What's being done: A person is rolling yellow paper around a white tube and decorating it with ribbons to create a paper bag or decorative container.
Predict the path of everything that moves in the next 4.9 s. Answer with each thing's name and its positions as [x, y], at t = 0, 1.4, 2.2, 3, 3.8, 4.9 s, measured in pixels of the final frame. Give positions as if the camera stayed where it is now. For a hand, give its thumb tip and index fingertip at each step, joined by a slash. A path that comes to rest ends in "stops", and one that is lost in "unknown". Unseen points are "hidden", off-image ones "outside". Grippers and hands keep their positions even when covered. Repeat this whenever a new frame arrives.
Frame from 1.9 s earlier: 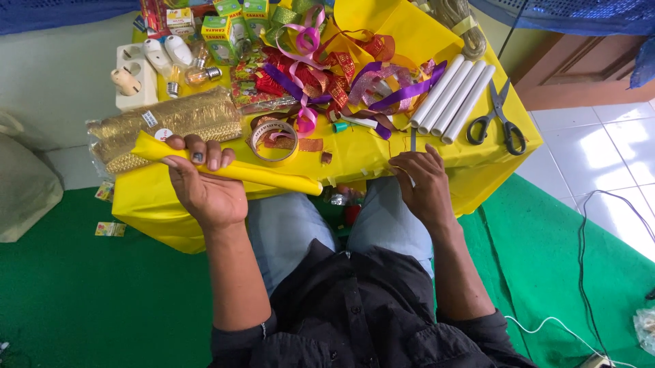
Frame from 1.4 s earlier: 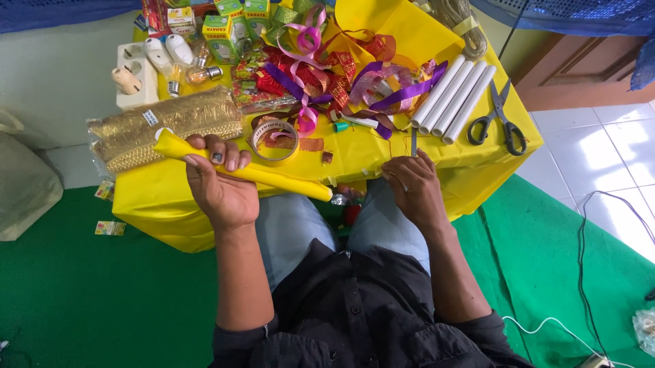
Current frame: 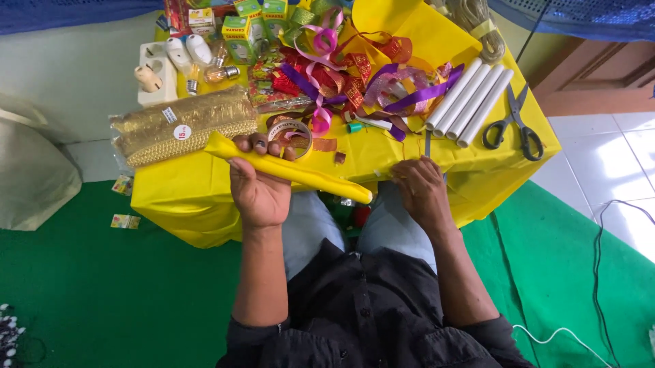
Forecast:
yellow paper-wrapped tube: [289, 171] [304, 177] [336, 181] [335, 179] [328, 178] [372, 112]
left hand: [233, 160]/[247, 148] [254, 170]/[268, 158] [310, 189]/[322, 170] [313, 193]/[326, 166] [305, 191]/[310, 163] [364, 101]/[354, 85]
right hand: [396, 176]/[393, 170] [391, 167]/[386, 165] [330, 177]/[327, 173] [330, 178]/[324, 173] [328, 190]/[325, 163] [369, 125]/[374, 99]

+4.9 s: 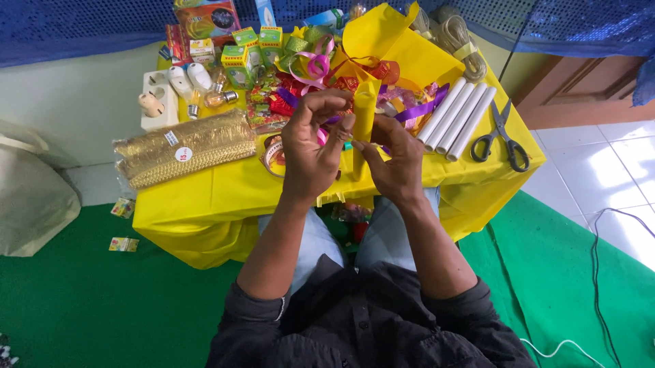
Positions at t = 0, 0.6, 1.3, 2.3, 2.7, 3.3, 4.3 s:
yellow paper-wrapped tube: [362, 128] [360, 126] [346, 133] [348, 133] [351, 148] [335, 136] [345, 134]
left hand: [354, 118]/[344, 104] [367, 112]/[350, 88] [337, 114]/[311, 100] [341, 124]/[316, 109] [360, 141]/[327, 120] [334, 130]/[313, 111] [368, 140]/[336, 120]
right hand: [360, 140]/[364, 117] [359, 139]/[361, 116] [348, 161]/[354, 140] [345, 152]/[356, 138] [348, 150]/[355, 138] [342, 156]/[351, 134] [347, 151]/[351, 138]

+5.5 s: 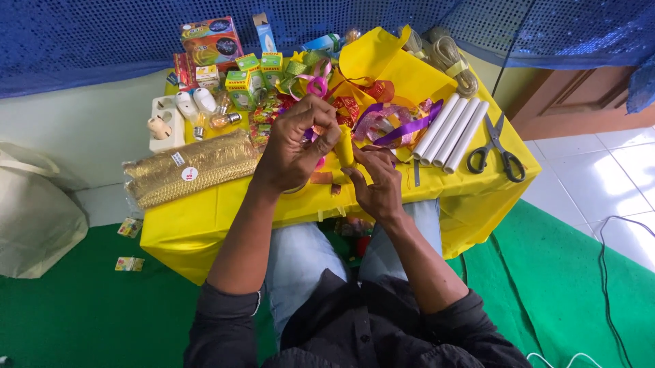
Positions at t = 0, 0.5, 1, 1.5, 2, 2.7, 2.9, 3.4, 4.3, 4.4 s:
left hand: [340, 132]/[340, 139] [342, 133]/[339, 127] [344, 133]/[351, 126] [346, 151]/[344, 137] [352, 142]/[341, 134] [351, 146]/[328, 130] [353, 146]/[338, 132] [352, 144]/[346, 136] [352, 142]/[353, 130] [353, 142]/[354, 130]

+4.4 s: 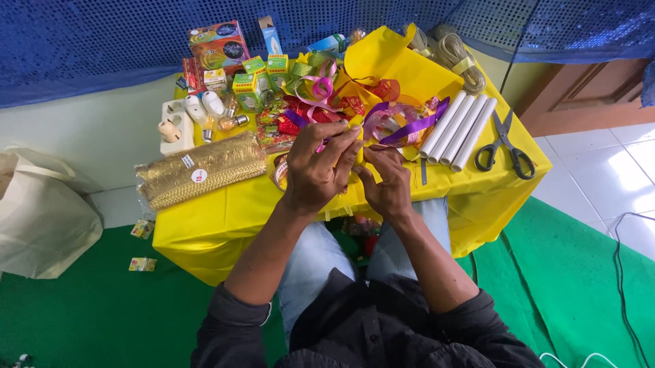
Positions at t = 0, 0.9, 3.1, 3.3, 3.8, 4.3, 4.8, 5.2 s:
yellow paper-wrapped tube: [357, 152] [349, 140] [348, 167] [345, 169] [354, 162] [351, 155] stops
left hand: [360, 142]/[361, 129] [326, 129]/[324, 108] unknown
right hand: [361, 164]/[359, 147] [357, 156]/[356, 139] [357, 171]/[347, 161] [356, 172]/[346, 161] [357, 165]/[353, 153] [358, 159]/[356, 149] [355, 160]/[351, 150] [345, 161]/[346, 146]

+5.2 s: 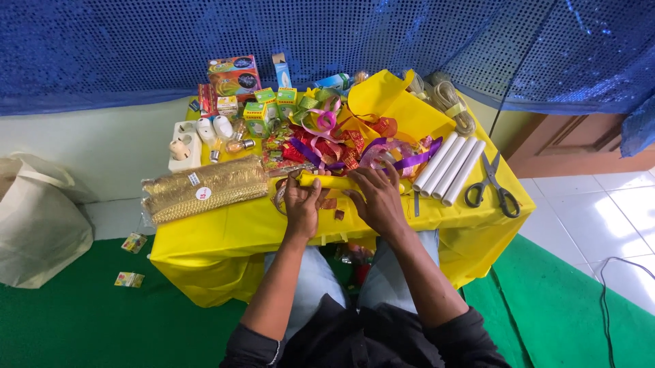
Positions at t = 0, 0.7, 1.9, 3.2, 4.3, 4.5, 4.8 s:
yellow paper-wrapped tube: [351, 184] [352, 186] [354, 187] [346, 188] [319, 187] [320, 180] [337, 179]
left hand: [320, 181]/[311, 172] [323, 188]/[316, 179] [331, 191]/[320, 180] [298, 187]/[294, 175] [315, 183]/[312, 173] [331, 185]/[326, 175] [327, 180]/[334, 161]
right hand: [345, 188]/[347, 174] [337, 184]/[332, 179] [329, 184]/[322, 182] [436, 181]/[429, 172] [354, 212]/[356, 198] [345, 208]/[348, 193] [350, 204]/[349, 193]

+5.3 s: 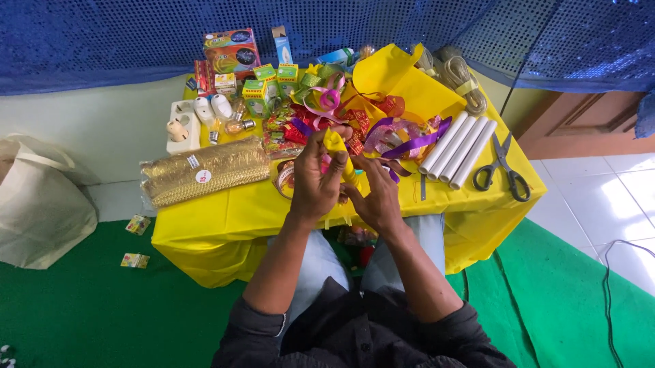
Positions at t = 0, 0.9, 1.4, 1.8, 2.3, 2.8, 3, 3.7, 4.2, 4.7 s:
yellow paper-wrapped tube: [345, 164] [352, 152] [355, 146] [354, 146] [350, 148] [346, 149] [345, 156] [354, 162] [354, 162] [351, 157]
left hand: [345, 155]/[344, 131] [352, 132]/[354, 126] [352, 131]/[359, 119] [348, 126]/[353, 118] [356, 136]/[349, 124] [347, 125]/[343, 118] [344, 122]/[340, 116] [364, 128]/[363, 122] [360, 132]/[359, 128] [356, 129]/[354, 130]
right hand: [345, 182]/[350, 159] [344, 168]/[347, 151] [352, 162]/[349, 149] [351, 161]/[347, 149] [347, 164]/[343, 147] [344, 164]/[346, 140] [357, 148]/[360, 129] [367, 125]/[357, 123] [373, 131]/[364, 123] [391, 161]/[380, 153]

